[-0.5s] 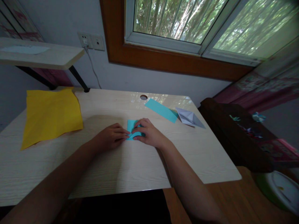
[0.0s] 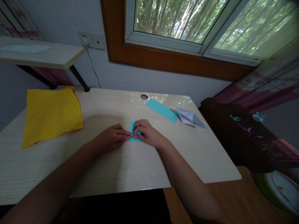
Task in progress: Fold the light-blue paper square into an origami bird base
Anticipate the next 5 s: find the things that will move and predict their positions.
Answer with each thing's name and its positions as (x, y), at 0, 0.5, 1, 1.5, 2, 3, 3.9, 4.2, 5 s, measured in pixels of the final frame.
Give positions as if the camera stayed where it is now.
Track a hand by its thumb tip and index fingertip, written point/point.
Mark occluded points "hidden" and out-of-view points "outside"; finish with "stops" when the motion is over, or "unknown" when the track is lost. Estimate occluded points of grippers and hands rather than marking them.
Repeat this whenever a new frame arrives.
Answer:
right hand: (134, 137)/(134, 136) (134, 136)/(135, 136) (136, 135)/(135, 136) (135, 138)/(136, 136) (136, 136)/(136, 136) (136, 136)/(136, 136) (136, 137)/(136, 136) (137, 135)/(136, 132) (147, 129)/(143, 127)

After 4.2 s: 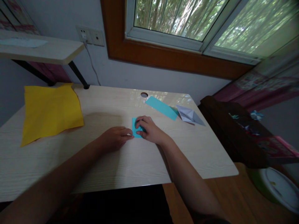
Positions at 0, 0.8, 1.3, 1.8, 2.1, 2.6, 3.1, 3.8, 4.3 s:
folded light-blue origami paper: (140, 128) (142, 128) (139, 127) (139, 127) (140, 127) (141, 126) (139, 122) stops
right hand: (138, 133)/(137, 129) (147, 126)/(144, 125) (136, 134)/(134, 131) (140, 129)/(139, 126) (145, 125)/(142, 122) (149, 122)/(146, 117) (141, 126)/(141, 125) (141, 124)/(143, 123) (149, 118)/(150, 118)

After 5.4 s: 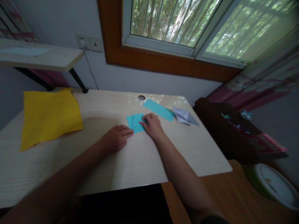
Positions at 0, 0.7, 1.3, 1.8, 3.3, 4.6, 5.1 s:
folded light-blue origami paper: (138, 123) (137, 124) (137, 126) (137, 126) (135, 125) (132, 126) (132, 125)
left hand: (126, 139)/(135, 134) (125, 134)/(130, 131) (127, 136)/(132, 133) (128, 135)/(131, 132) (123, 130)/(128, 126) stops
right hand: (141, 122)/(143, 120) (141, 122)/(142, 120) (142, 122)/(140, 122) (141, 123)/(139, 121) (136, 130)/(136, 120) (136, 133)/(135, 131) (134, 136)/(137, 135)

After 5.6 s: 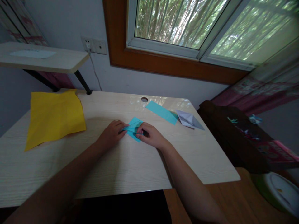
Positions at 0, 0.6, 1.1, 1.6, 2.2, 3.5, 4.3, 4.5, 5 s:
left hand: (126, 131)/(129, 127) (126, 132)/(131, 129) (127, 133)/(131, 130) (127, 133)/(130, 131) (127, 135)/(132, 133) (125, 133)/(132, 129) (125, 132)/(126, 131) stops
right hand: (138, 135)/(139, 135) (141, 128)/(142, 130) (140, 127)/(141, 130) (140, 128)/(141, 130) (143, 131)/(140, 131) (143, 125)/(143, 127) (139, 128)/(139, 130) (140, 127)/(140, 129) (144, 123)/(144, 125)

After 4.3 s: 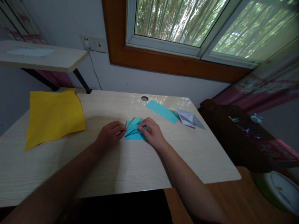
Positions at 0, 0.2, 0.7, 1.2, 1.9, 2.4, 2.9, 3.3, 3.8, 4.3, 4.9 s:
left hand: (125, 131)/(126, 131) (125, 130)/(126, 131) (125, 131)/(126, 131) (126, 134)/(128, 134) (123, 135)/(135, 133) (125, 137)/(136, 135) (127, 138)/(136, 136) (128, 139)/(137, 137) (130, 140)/(135, 139) (130, 139)/(134, 139) (132, 142)/(139, 140)
right hand: (139, 127)/(139, 129) (140, 127)/(140, 128) (144, 123)/(144, 125) (148, 120)/(148, 121) (144, 123)/(144, 124) (143, 124)/(143, 125) (145, 122)/(145, 123) (148, 121)/(148, 122) (143, 129)/(142, 122) (142, 134)/(141, 130) (145, 123)/(142, 118)

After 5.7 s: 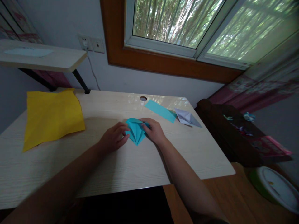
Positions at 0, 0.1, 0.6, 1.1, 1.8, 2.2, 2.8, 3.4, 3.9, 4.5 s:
folded light-blue origami paper: (136, 131) (135, 131) (132, 135) (132, 136) (130, 136) (132, 135) (133, 134) (132, 133) (131, 134) (131, 136)
left hand: (127, 136)/(130, 131) (125, 131)/(123, 125) (127, 130)/(125, 123) (129, 133)/(125, 127) (129, 133)/(125, 126) (127, 133)/(128, 120) (126, 134)/(134, 131) (127, 138)/(132, 134) (125, 133)/(125, 129) (124, 132)/(131, 127)
right hand: (142, 125)/(138, 120) (141, 126)/(137, 121) (140, 131)/(133, 126) (139, 132)/(132, 128) (137, 131)/(132, 127) (138, 128)/(135, 125) (140, 126)/(137, 124) (140, 128)/(136, 124) (140, 130)/(135, 125) (139, 132)/(132, 128)

